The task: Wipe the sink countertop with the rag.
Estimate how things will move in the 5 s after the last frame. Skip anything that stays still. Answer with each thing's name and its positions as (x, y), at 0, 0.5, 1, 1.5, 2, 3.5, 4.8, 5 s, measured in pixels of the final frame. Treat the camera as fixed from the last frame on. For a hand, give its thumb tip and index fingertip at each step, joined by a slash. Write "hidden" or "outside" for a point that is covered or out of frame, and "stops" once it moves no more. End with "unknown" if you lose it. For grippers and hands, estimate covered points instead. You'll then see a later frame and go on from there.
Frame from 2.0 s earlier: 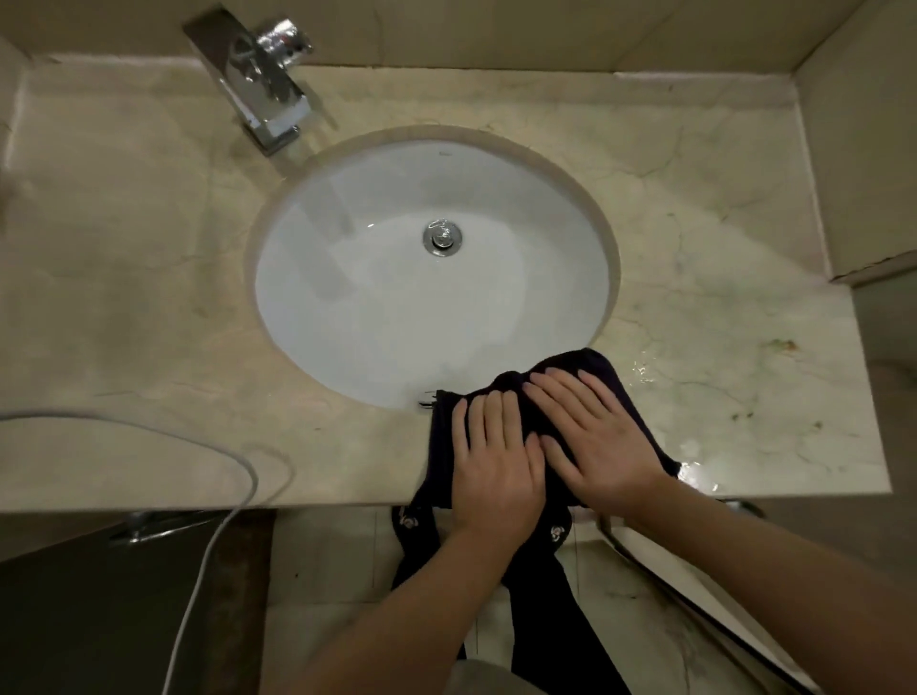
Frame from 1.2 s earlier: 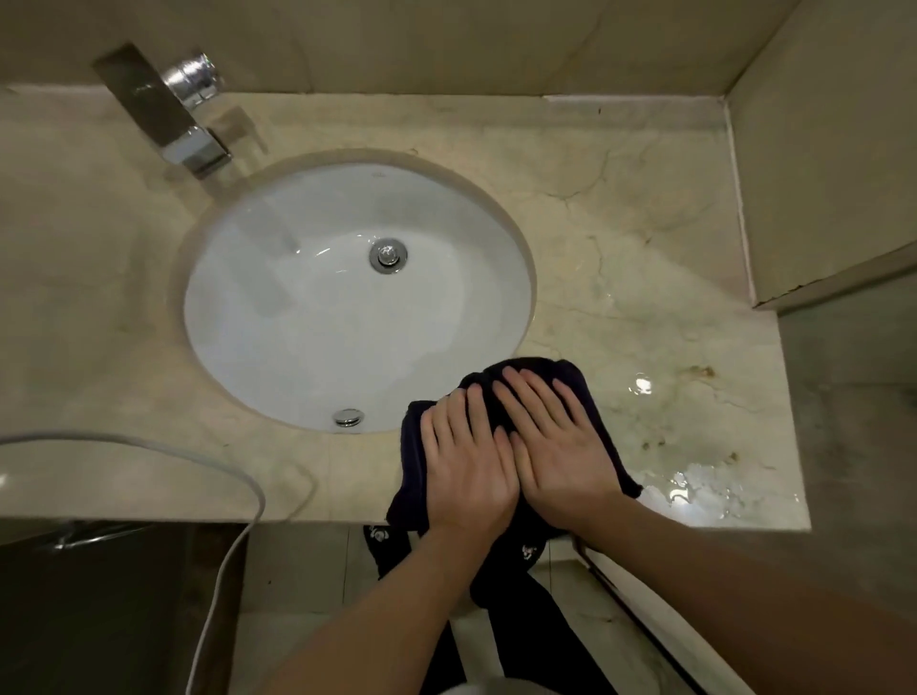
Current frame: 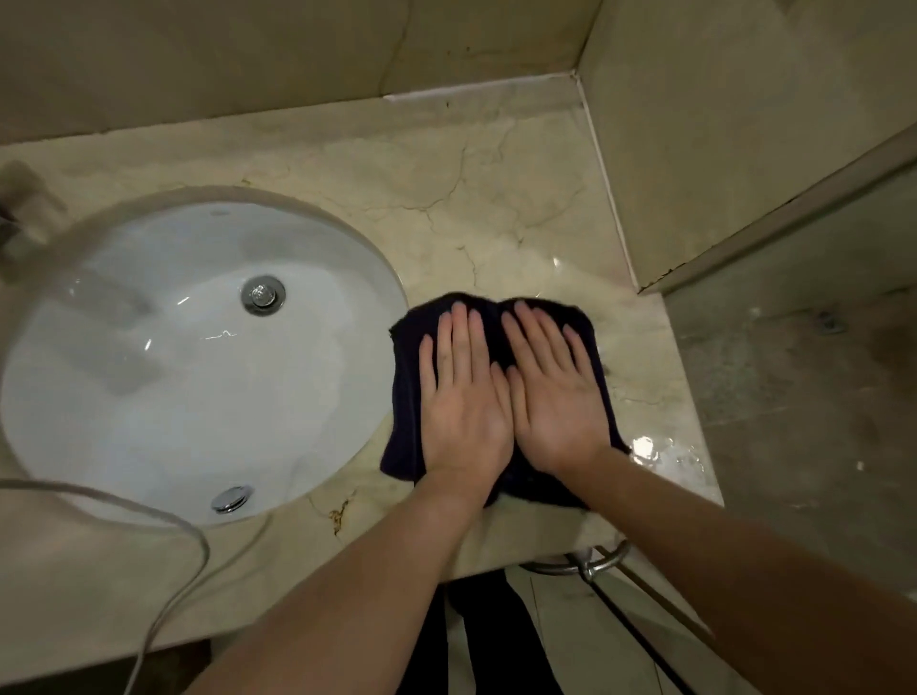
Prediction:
dark purple rag: (502, 394) (549, 408) (601, 460) (622, 421) (621, 385) (528, 201) (410, 180) (362, 177)
left hand: (490, 367)/(460, 314) (537, 385)/(507, 332) (598, 439)/(566, 382) (624, 396)/(599, 340) (624, 354)/(601, 302) (521, 165)/(503, 120) (383, 149)/(369, 120) (336, 154)/(322, 122)
right hand: (514, 366)/(514, 318) (565, 387)/(564, 335) (612, 437)/(607, 383) (649, 402)/(668, 350) (644, 358)/(663, 313) (541, 167)/(560, 132) (411, 142)/(440, 98) (362, 140)/(394, 93)

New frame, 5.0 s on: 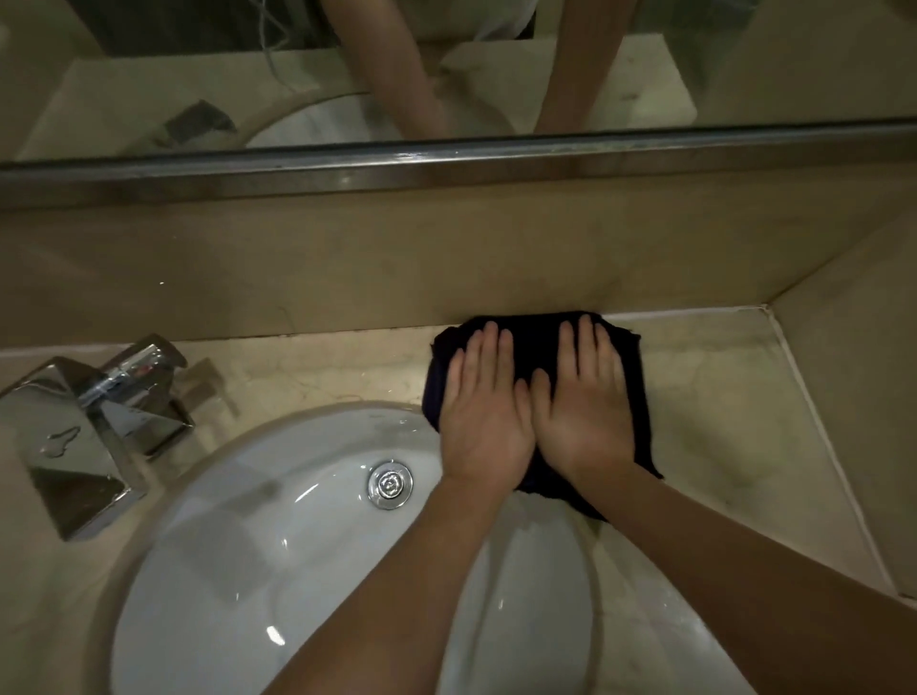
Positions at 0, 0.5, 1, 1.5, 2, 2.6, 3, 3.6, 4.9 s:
dark purple rag: (536, 401) (671, 402) (691, 396) (731, 600) (704, 415) (673, 395) (633, 437) (379, 394) outside
left hand: (514, 379)/(496, 339) (678, 375)/(645, 324) (699, 370)/(666, 321) (721, 582)/(689, 509) (700, 386)/(679, 336) (657, 394)/(675, 353) (614, 412)/(587, 359) (334, 389)/(316, 353) outside
right hand: (545, 370)/(576, 321) (687, 363)/(669, 323) (720, 358)/(727, 315) (752, 566)/(779, 511) (728, 381)/(763, 335) (704, 353)/(746, 317) (645, 421)/(689, 370) (364, 399)/(395, 342) outside

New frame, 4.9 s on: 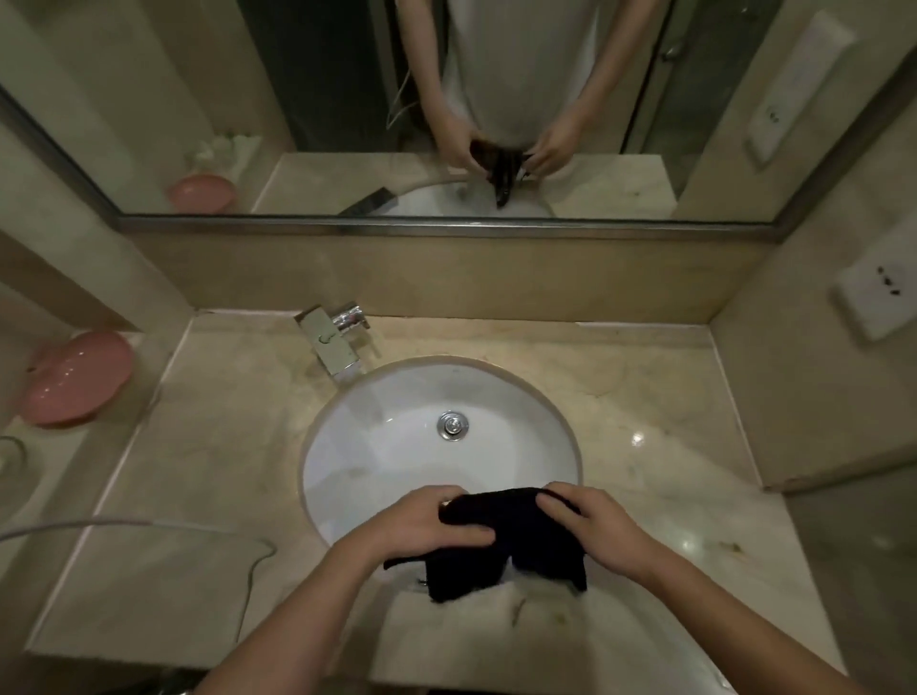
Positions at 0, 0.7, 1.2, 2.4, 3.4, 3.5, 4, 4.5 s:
dark purple rag: (509, 537) (654, 520) (682, 397) (608, 422) (585, 490) (587, 507) (568, 515) (699, 601)
left hand: (494, 528)/(475, 533) (617, 496)/(651, 507) (563, 461)/(566, 461) (553, 464)/(580, 470) (581, 519)/(589, 503) (570, 519)/(574, 504) (539, 546)/(550, 541) (515, 556)/(536, 553)
right hand: (537, 495)/(544, 525) (652, 549)/(647, 502) (682, 391)/(682, 402) (618, 421)/(606, 410) (583, 509)/(579, 479) (594, 503)/(590, 478) (555, 539)/(561, 506) (685, 624)/(708, 603)

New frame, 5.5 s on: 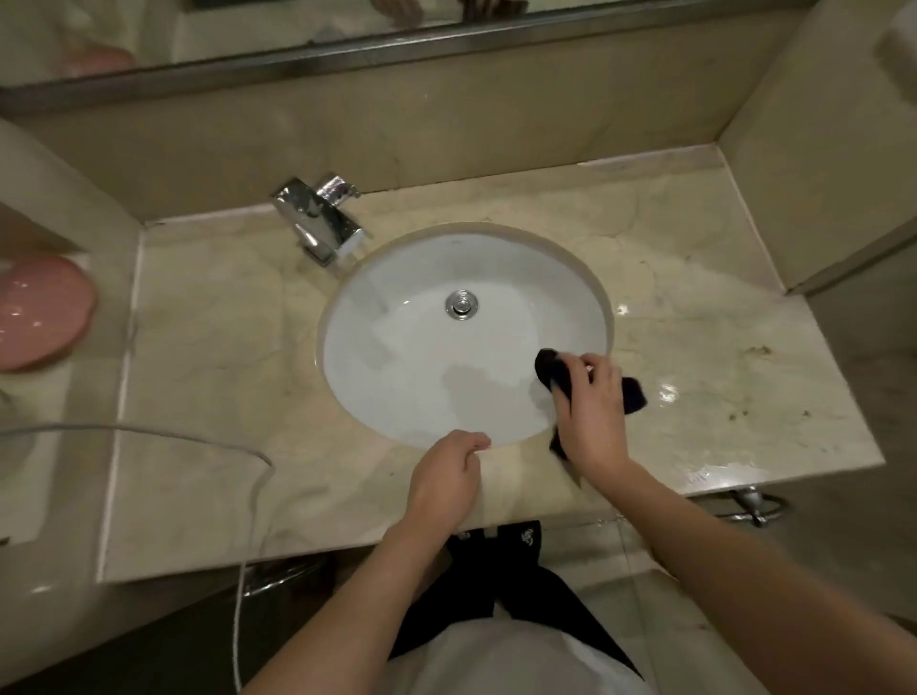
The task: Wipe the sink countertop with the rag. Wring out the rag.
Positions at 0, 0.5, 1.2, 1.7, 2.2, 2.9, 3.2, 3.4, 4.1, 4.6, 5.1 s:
dark purple rag: (576, 390) (490, 421) (303, 431) (366, 397) (314, 376) (396, 311) (368, 310) (359, 319) (325, 242) (336, 348) (337, 344)
left hand: (463, 454)/(487, 437) (391, 504)/(378, 470) (225, 514)/(221, 490) (224, 492)/(218, 468) (315, 373)/(338, 371) (360, 339)/(345, 299) (356, 291)/(366, 285) (325, 319)/(336, 309) (313, 327)/(325, 316) (285, 309)/(322, 312) (336, 266)/(385, 286)
right hand: (561, 389)/(564, 363) (487, 422)/(483, 395) (287, 454)/(284, 424) (366, 412)/(368, 377) (327, 345)/(324, 334) (394, 270)/(403, 267) (345, 263)/(343, 212) (353, 293)/(352, 273) (340, 245)/(319, 231) (323, 348)/(327, 324) (321, 326)/(283, 285)

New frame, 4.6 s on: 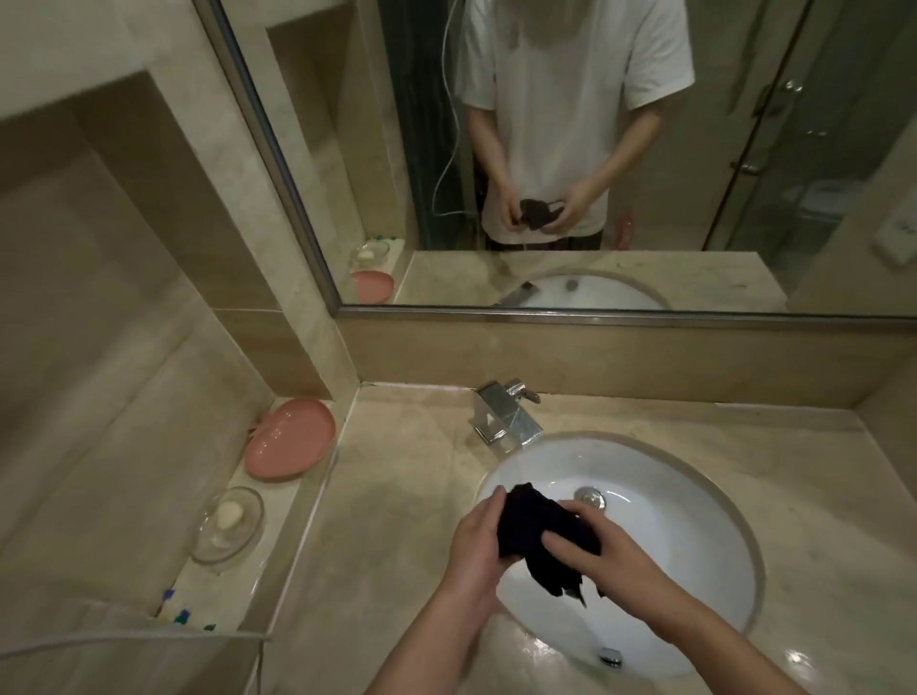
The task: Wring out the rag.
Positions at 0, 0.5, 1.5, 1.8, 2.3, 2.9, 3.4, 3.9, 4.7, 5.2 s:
dark purple rag: (545, 536) (572, 541) (597, 523) (616, 512) (637, 505) (623, 488) (612, 475) (628, 509) (631, 476) (664, 520)
left hand: (505, 493)/(528, 500) (569, 477)/(604, 501) (578, 463)/(577, 493) (617, 470)/(650, 487) (581, 427)/(599, 481) (696, 492)/(665, 521) (588, 438)/(585, 440) (643, 458)/(663, 475) (605, 420)/(602, 472) (676, 432)/(652, 472)
right hand: (544, 537)/(544, 516) (577, 529)/(553, 492) (594, 480)/(587, 507) (611, 567)/(600, 487) (684, 438)/(662, 477) (646, 502)/(650, 511) (669, 442)/(642, 414) (619, 474)/(618, 453) (639, 440)/(627, 450) (628, 478)/(641, 504)

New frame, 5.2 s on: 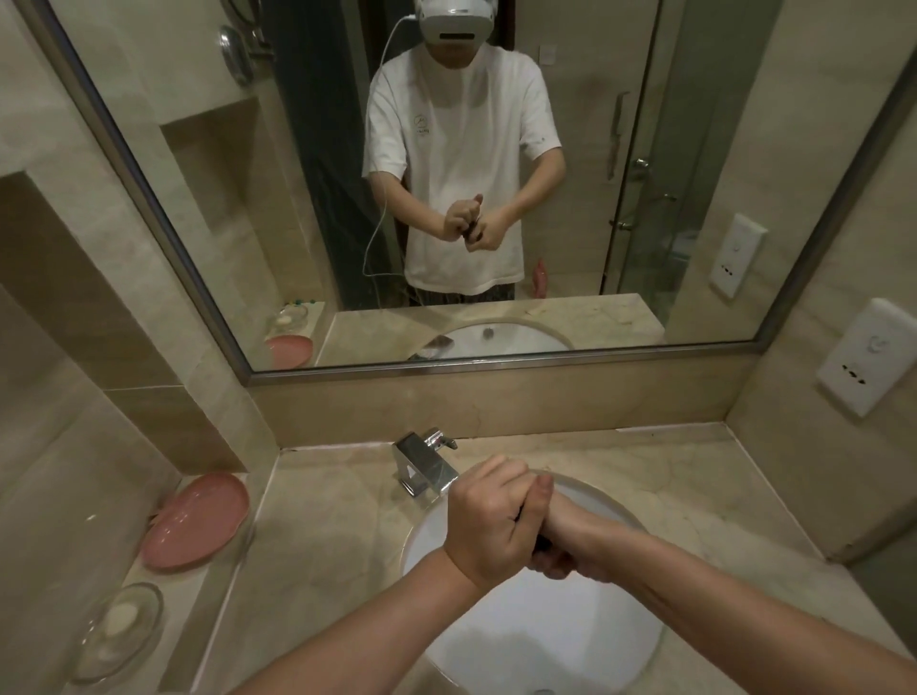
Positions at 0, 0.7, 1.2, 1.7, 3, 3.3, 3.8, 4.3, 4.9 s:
dark purple rag: (540, 542) (523, 529) (534, 507) (535, 506) (534, 541) (526, 521) (532, 518) (542, 532) (544, 517)
left hand: (535, 460)/(526, 499) (548, 513)/(547, 519) (508, 456)/(492, 486) (505, 452)/(496, 485) (523, 558)/(516, 565) (528, 564)/(505, 548) (570, 564)/(547, 545) (598, 539)/(578, 541) (550, 547)/(528, 546)
right hand: (516, 508)/(523, 531) (531, 494)/(527, 491) (534, 477)/(542, 513) (528, 479)/(531, 512) (544, 511)/(556, 534) (558, 554)/(540, 490) (556, 533)/(522, 484) (556, 462)/(552, 470) (568, 506)/(567, 510)

